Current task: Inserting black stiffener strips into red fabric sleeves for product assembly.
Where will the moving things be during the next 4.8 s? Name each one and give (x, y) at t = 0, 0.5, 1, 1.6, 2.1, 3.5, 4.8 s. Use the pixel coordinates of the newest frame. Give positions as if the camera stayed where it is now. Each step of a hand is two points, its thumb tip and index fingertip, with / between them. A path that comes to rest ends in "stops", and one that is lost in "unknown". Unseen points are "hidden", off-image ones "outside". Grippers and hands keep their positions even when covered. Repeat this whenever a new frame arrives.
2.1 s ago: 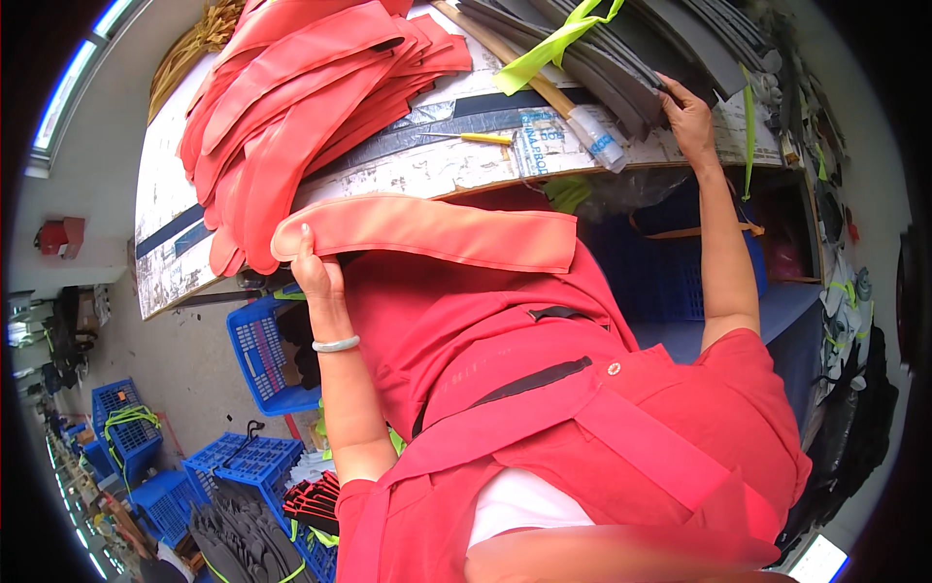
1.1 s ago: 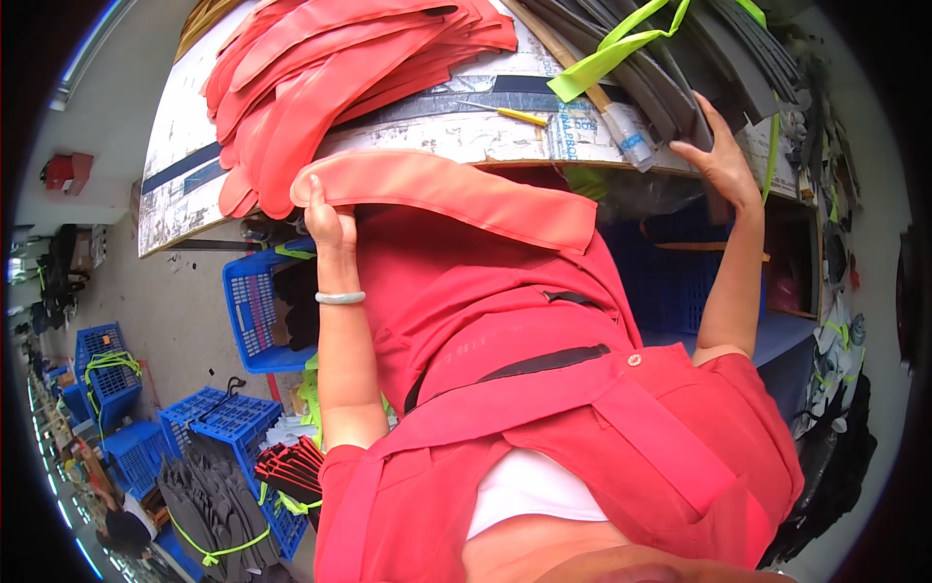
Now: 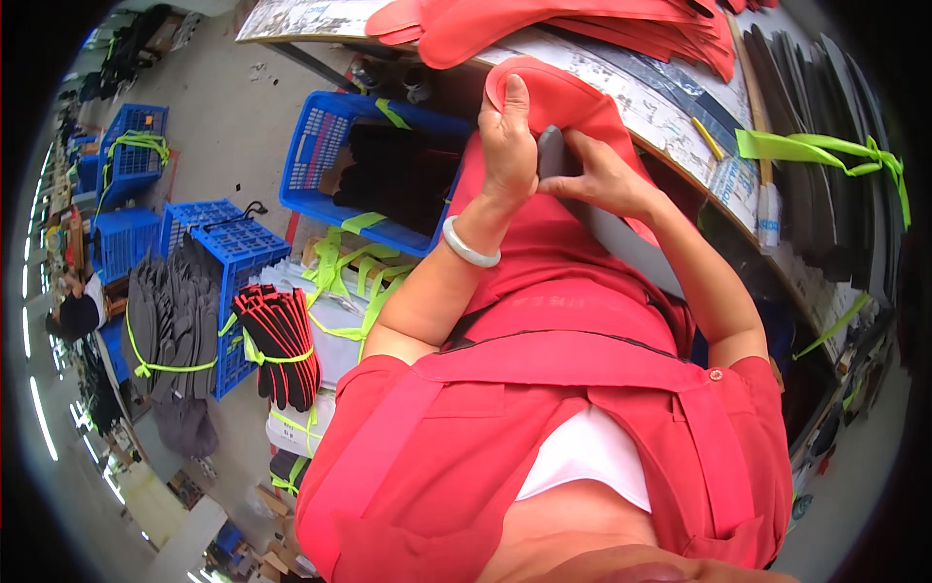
red and black fabric sleeve: (600, 124) (566, 153) (550, 102) (625, 155) (633, 166) (543, 168) (396, 79)
dark grey stiffener strip: (609, 226) (614, 204) (608, 217) (608, 218) (610, 220) (598, 228) (566, 263)
left hand: (506, 75)/(528, 66) (481, 83)/(528, 77) (500, 100)/(549, 95) (531, 146)/(544, 138) (525, 149)/(544, 147) (510, 173)/(525, 171) (389, 144)/(439, 40)
right hand: (545, 192)/(553, 153) (546, 115)/(568, 108) (532, 127)/(534, 110) (523, 157)/(534, 148) (528, 163)/(528, 154) (508, 182)/(513, 171) (473, 136)/(456, 84)

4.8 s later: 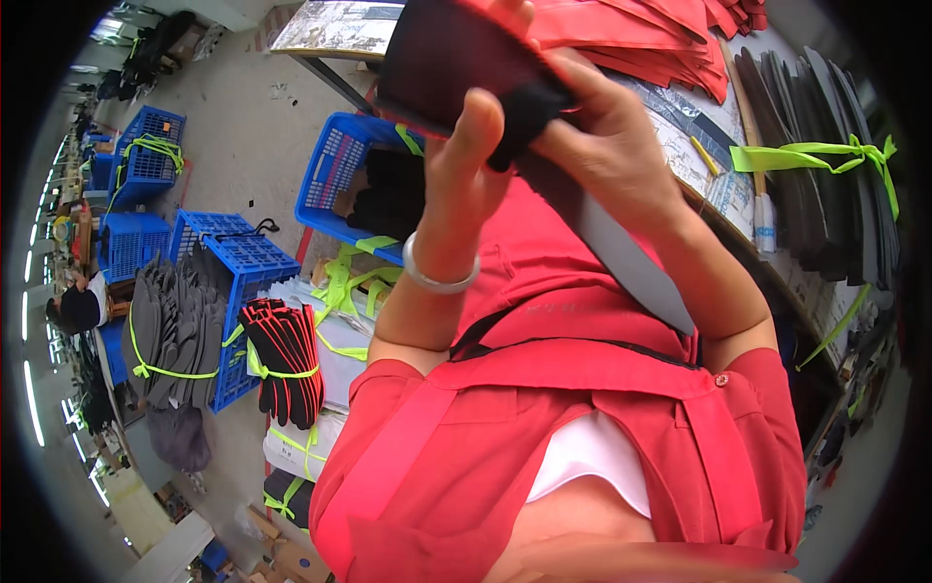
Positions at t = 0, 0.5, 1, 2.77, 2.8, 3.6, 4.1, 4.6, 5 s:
red and black fabric sleeve: (466, 66) (480, 139) (482, 137) (497, 137) (497, 136) stops
dark grey stiffener strip: (597, 233) (545, 173) (600, 243) (597, 246) (597, 244) (603, 244) (553, 197) (601, 230) (607, 240)
left hand: (467, 105)/(503, 40) (515, 118)/(535, 120) (520, 114)/(546, 125) (529, 130)/(542, 132) (531, 130)/(544, 133) (530, 128)/(549, 135) (526, 130)/(536, 127) (527, 127)/(541, 129) (525, 129)/(555, 135)
right hand: (521, 121)/(508, 80) (533, 181)/(532, 138) (553, 192)/(532, 154) (549, 203)/(532, 170) (548, 199)/(530, 165) (554, 198)/(535, 164) (559, 208)/(538, 167) (547, 191)/(537, 171) (554, 196)/(535, 165)

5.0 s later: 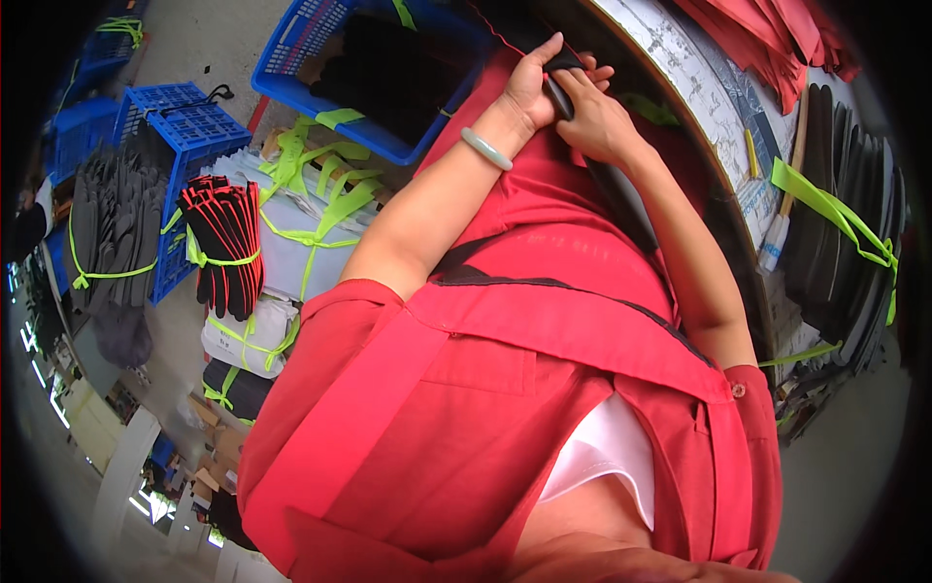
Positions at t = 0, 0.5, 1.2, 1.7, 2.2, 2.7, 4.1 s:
red and black fabric sleeve: (524, 29) (529, 27) (526, 28) (525, 29) (530, 27) (556, 47) (561, 60)
dark grey stiffener strip: (615, 189) (567, 126) (566, 125) (600, 170) (570, 120) (575, 125) (573, 131)
left hand: (556, 36)/(589, 54) (562, 35)/(570, 41) (558, 39)/(565, 45) (560, 35)/(570, 48) (565, 35)/(574, 44) (568, 34)/(581, 48) (564, 32)/(585, 50)
right hand: (568, 122)/(554, 79) (570, 150)/(560, 85) (569, 139)/(554, 88) (560, 105)/(549, 73) (567, 130)/(559, 96) (572, 130)/(566, 92) (575, 148)/(570, 106)

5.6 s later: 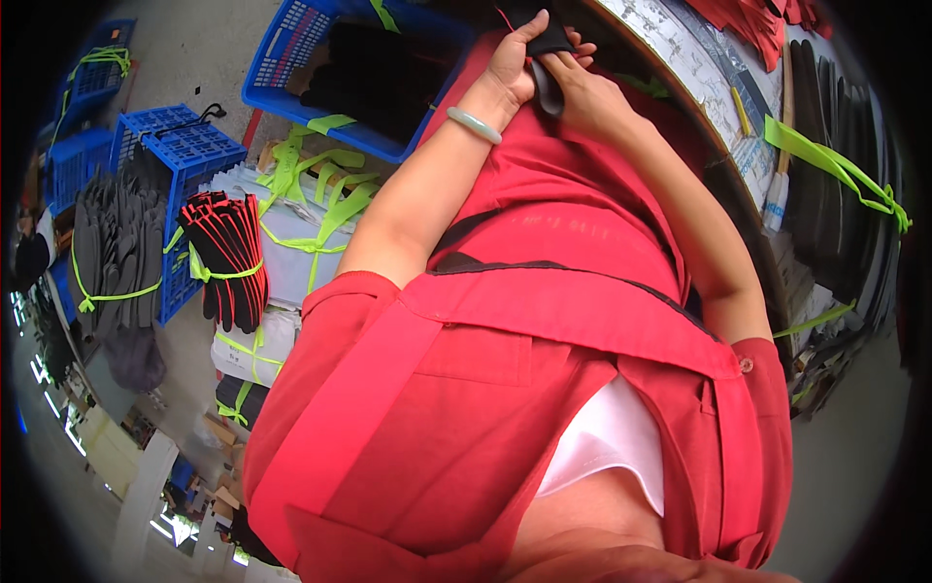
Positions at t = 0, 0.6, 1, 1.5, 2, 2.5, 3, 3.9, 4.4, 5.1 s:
red and black fabric sleeve: (532, 17) (521, 22) (529, 31) (519, 18) (520, 17) (455, 35) (599, 65) (626, 63) outside (426, 4)
dark grey stiffener strip: (546, 87) (535, 72) (532, 72) (532, 68) hidden hidden hidden hidden hidden hidden
left hand: (547, 13)/(568, 32) (539, 15)/(555, 24) (535, 10)/(549, 20) (536, 20)/(560, 26) (534, 16)/(561, 26) (464, 30)/(477, 30) (620, 143)/(636, 155) (612, 104)/(606, 94) (537, 24)/(555, 35) (532, 31)/(552, 38)
right hand: (564, 96)/(541, 56) (555, 74)/(531, 52) (553, 68)/(538, 57) (556, 67)/(537, 52) (554, 71)/(538, 59) (528, 116)/(500, 106) (589, 4)/outside outside (585, 62)/(575, 42) (564, 52)/(578, 69)

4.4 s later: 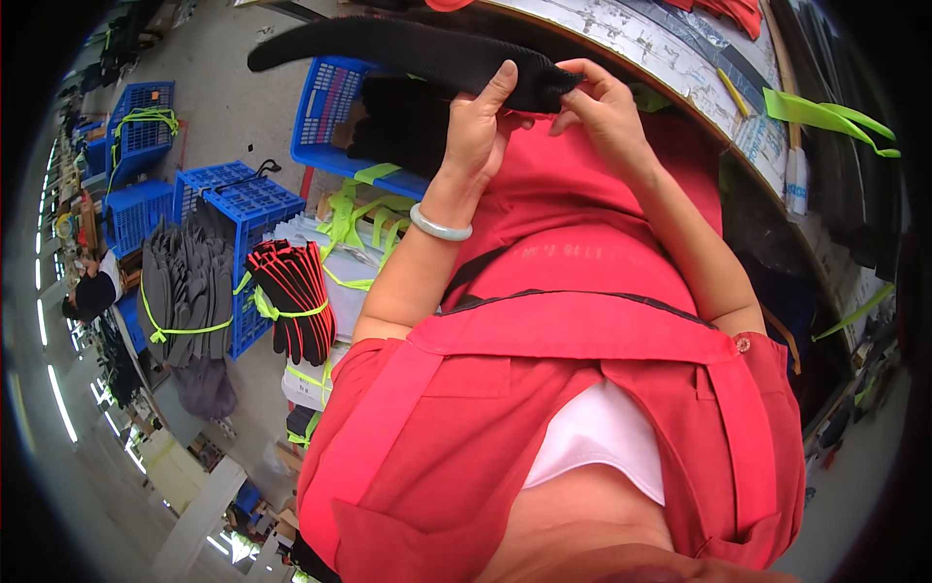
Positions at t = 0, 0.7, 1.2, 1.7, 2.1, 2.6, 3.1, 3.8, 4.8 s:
red and black fabric sleeve: (422, 50) (413, 72) (420, 72) (417, 85) (412, 107) (425, 60) (453, 54) (432, 57) (480, 76)
left hand: (505, 69)/(527, 73) (505, 75)/(528, 75) (503, 84)/(518, 86) (481, 91)/(500, 90) (502, 95)/(509, 97) (511, 103)/(511, 103) (533, 117)/(530, 101) (544, 141)/(542, 138) (511, 78)/(508, 72)
right hand: (558, 92)/(547, 75) (537, 88)/(554, 99) (549, 89)/(561, 87) (531, 100)/(530, 81) (540, 77)/(536, 71) (535, 156)/(541, 165) (537, 108)/(538, 111) (527, 114)/(533, 117) (543, 96)/(549, 103)

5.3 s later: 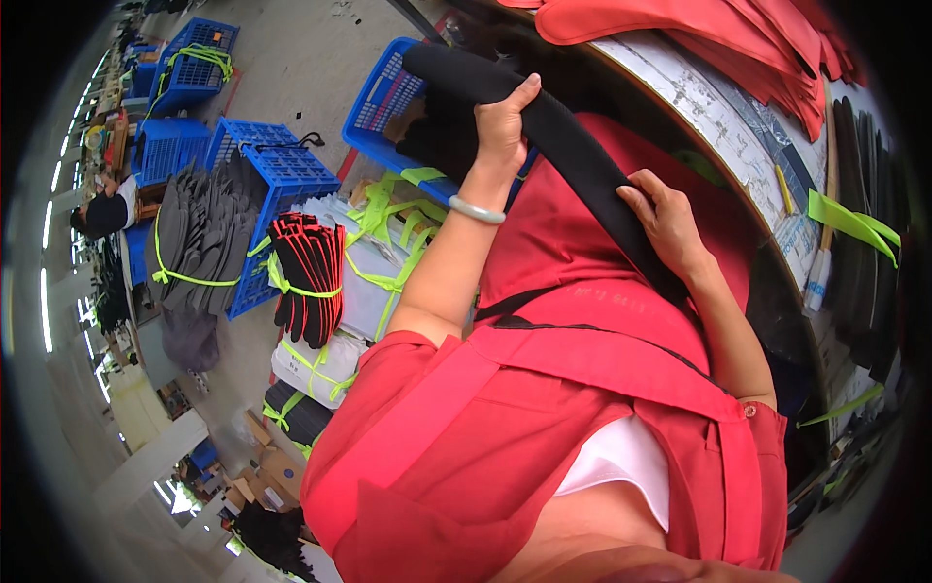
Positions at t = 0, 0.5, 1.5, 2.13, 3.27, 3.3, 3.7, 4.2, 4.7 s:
red and black fabric sleeve: (565, 143) (588, 124) (549, 249) (526, 264) (561, 241) (560, 242) (552, 248) (544, 242) (559, 248)
yellow-handled awl: (783, 188) (783, 188) (783, 188) (783, 188) (697, 182) (694, 186) (673, 203) (670, 212) (673, 247)
left hand: (531, 78)/(531, 77) (530, 48)/(538, 49) (644, 177)/(641, 181) (634, 203)/(625, 210) (639, 169)/(633, 175) (636, 170)/(629, 173) (625, 171)/(624, 167) (624, 190)/(631, 182) (639, 186)/(637, 181)
right hand: (623, 190)/(628, 187) (635, 166)/(643, 161) (634, 148)/(632, 140) (619, 140)/(621, 160) (699, 166)/(689, 158) (683, 174)/(674, 164) (664, 192)/(655, 185) (654, 200)/(647, 193) (672, 191)/(649, 200)

